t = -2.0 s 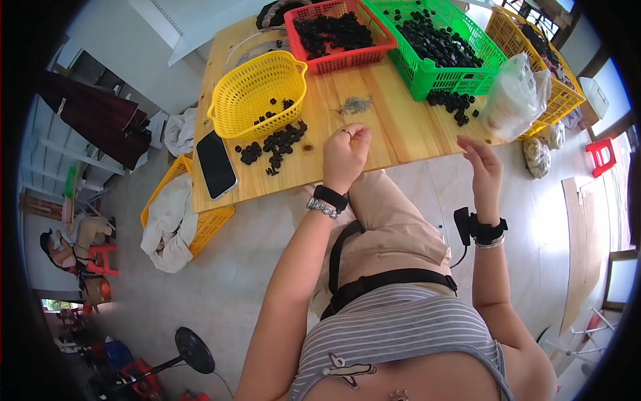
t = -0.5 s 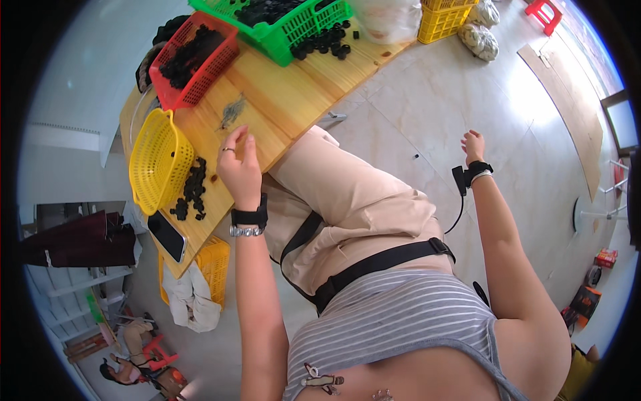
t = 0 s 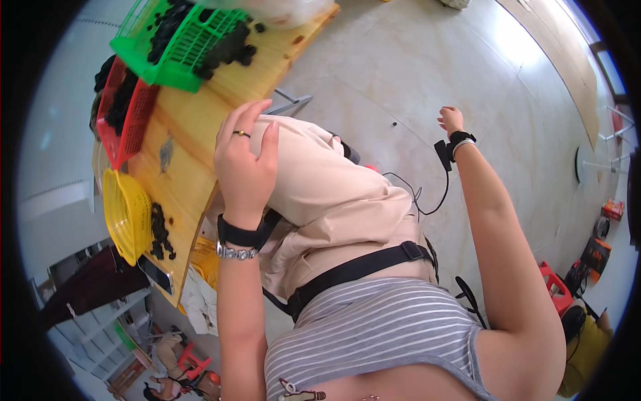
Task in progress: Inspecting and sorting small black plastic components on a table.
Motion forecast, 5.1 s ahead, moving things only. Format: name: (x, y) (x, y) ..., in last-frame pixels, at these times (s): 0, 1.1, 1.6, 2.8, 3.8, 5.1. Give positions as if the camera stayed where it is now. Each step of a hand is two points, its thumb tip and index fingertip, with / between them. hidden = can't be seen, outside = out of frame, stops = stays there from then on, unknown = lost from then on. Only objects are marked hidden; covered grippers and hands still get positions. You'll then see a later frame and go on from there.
black plastic cap: (395, 124) (395, 124) (409, 128) hidden hidden (452, 88)
left hand: (268, 124)/(265, 105) (367, 85)/(350, 61) (411, 64)/(413, 64) (418, 63)/(419, 58) (420, 66)/(421, 57) (359, 85)/(319, 43)
right hand: (443, 111)/(441, 110) (399, 147)/(403, 142) (403, 140)/(405, 145) (348, 78)/(348, 81) (347, 79)/(346, 82) (464, 115)/(462, 120)

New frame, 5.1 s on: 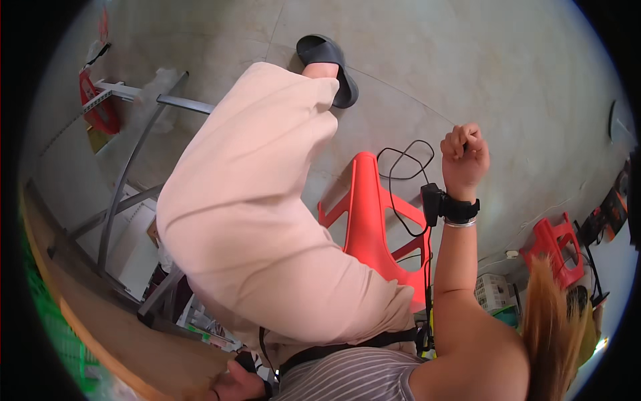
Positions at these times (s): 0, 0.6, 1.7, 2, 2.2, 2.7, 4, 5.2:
black plastic cap: (466, 146) hidden hidden hidden hidden (184, 315) hidden hidden
small black plastic insert: hidden hidden hidden hidden hidden hidden (212, 328) (198, 326)
left hand: (263, 317)/(184, 315) (250, 380)/(207, 378) (240, 356)/(229, 356) (218, 347)/(210, 346) (216, 340)/(209, 338) (217, 335)/(211, 333) (211, 320)/(205, 324) (201, 326)/(195, 327)
right hand: (484, 144)/(480, 152) (506, 247)/(494, 248) (191, 333)/(198, 336) (167, 302)/(175, 301) (168, 304)/(174, 300) (184, 326)/(175, 316) (172, 313)/(161, 308) (189, 311)/(185, 311)

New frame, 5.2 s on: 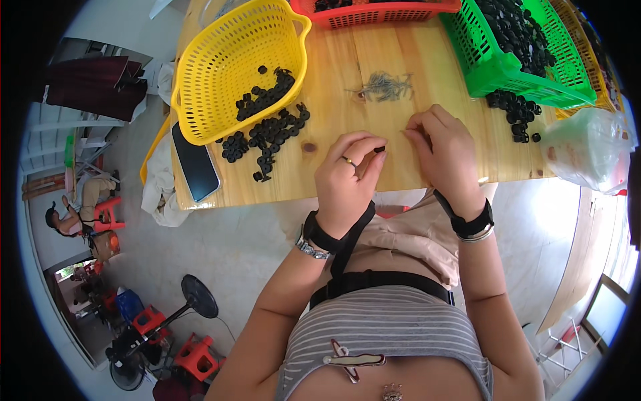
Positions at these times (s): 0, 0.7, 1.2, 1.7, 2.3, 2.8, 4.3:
black plastic cap: hidden (414, 148) (414, 153) (412, 154) (429, 134) (411, 143) (400, 138)
small black plastic insert: (380, 149) (375, 151) (377, 155) (376, 157) (375, 153) (365, 140) (384, 148)
left hand: (381, 156)/(382, 145) (379, 162)/(371, 140) (381, 166)/(374, 146) (379, 170)/(373, 153) (375, 165)/(373, 152) (364, 152)/(364, 136) (386, 159)/(381, 146)
right hand: (412, 136)/(416, 131) (393, 152)/(399, 149) (390, 155)/(399, 152) (379, 165)/(396, 157) (423, 137)/(414, 123) (406, 155)/(398, 138) (408, 146)/(403, 127)

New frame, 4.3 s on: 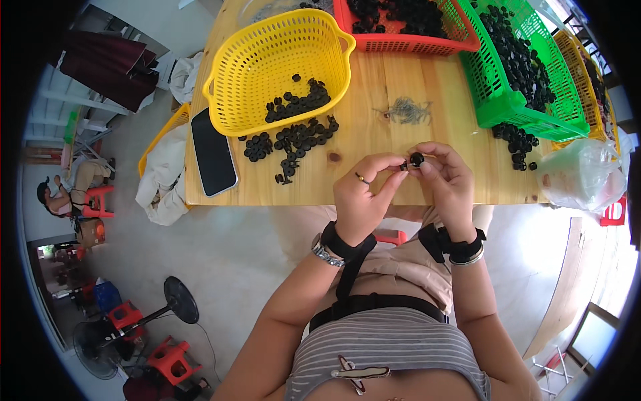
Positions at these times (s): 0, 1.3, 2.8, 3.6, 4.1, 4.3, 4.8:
black plastic cap: (417, 159) (413, 161) (404, 163) (400, 170) (402, 174) (402, 175) (422, 164)
left hand: (404, 176)/(402, 164) (408, 176)/(406, 165) (407, 182)/(398, 174) (405, 182)/(408, 156) (404, 182)/(404, 159) (400, 180)/(404, 162) (412, 189)/(407, 163)
right hand: (423, 167)/(420, 149) (420, 169)/(414, 153) (419, 171)/(406, 159) (409, 181)/(401, 165) (412, 180)/(401, 168) (413, 182)/(401, 172) (423, 174)/(418, 157)

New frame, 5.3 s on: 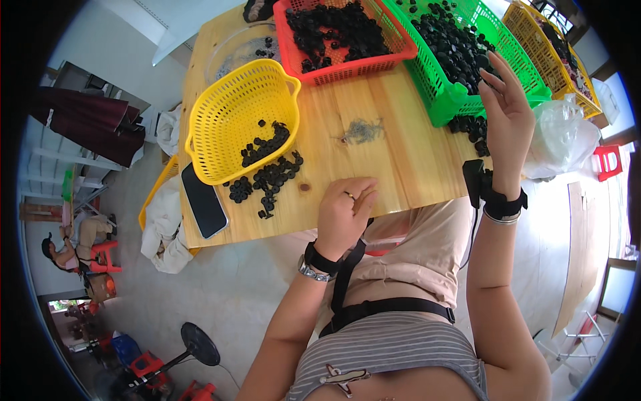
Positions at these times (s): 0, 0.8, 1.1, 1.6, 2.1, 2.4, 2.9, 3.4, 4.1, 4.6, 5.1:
small black plastic insert: hidden hidden (290, 191) (290, 191) (351, 181) (357, 177) (348, 177) (349, 178) (352, 182) stops
left hand: (374, 196)/(373, 185) (281, 208)/(263, 191) (278, 208)/(272, 195) (278, 205)/(270, 193) (320, 195)/(311, 181) (358, 183)/(354, 171) (350, 186)/(347, 173) (350, 188)/(347, 175) (351, 190)/(351, 178) stops
right hand: (486, 88)/(490, 67) (368, 174)/(356, 152) (365, 174)/(354, 153) (362, 184)/(352, 164) (357, 191)/(349, 181) (364, 188)/(359, 174) (398, 143)/(393, 135) (387, 160)/(388, 155) (365, 185)/(367, 179) (366, 190)/(369, 182) (365, 193)/(367, 187)

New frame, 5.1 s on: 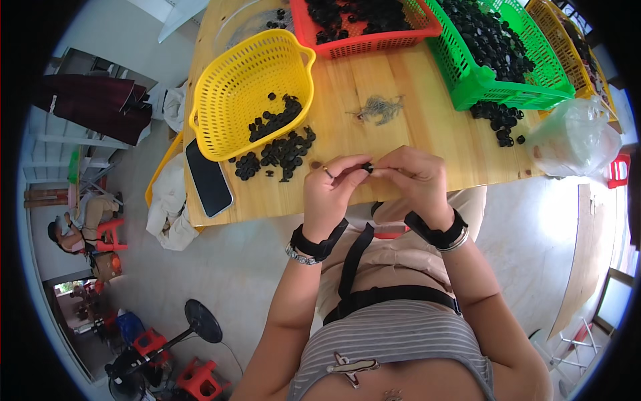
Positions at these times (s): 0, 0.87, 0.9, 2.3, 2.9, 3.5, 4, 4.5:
black plastic cap: (521, 139) (521, 140) (521, 140) (385, 156) (380, 161) (380, 161) (376, 166) (377, 169)
left hand: (365, 174)/(369, 161) (364, 173)/(365, 161) (364, 172)/(366, 161) (373, 176)/(370, 161) (378, 175)/(374, 164) (381, 176)/(374, 165) (383, 180)/(369, 156) (383, 186)/(370, 157)
right hand: (380, 175)/(382, 168) (502, 148)/(514, 147) (502, 149)/(514, 148) (392, 164)/(387, 146) (387, 171)/(385, 150) (386, 171)/(384, 153) (390, 175)/(381, 159) (391, 175)/(380, 162)

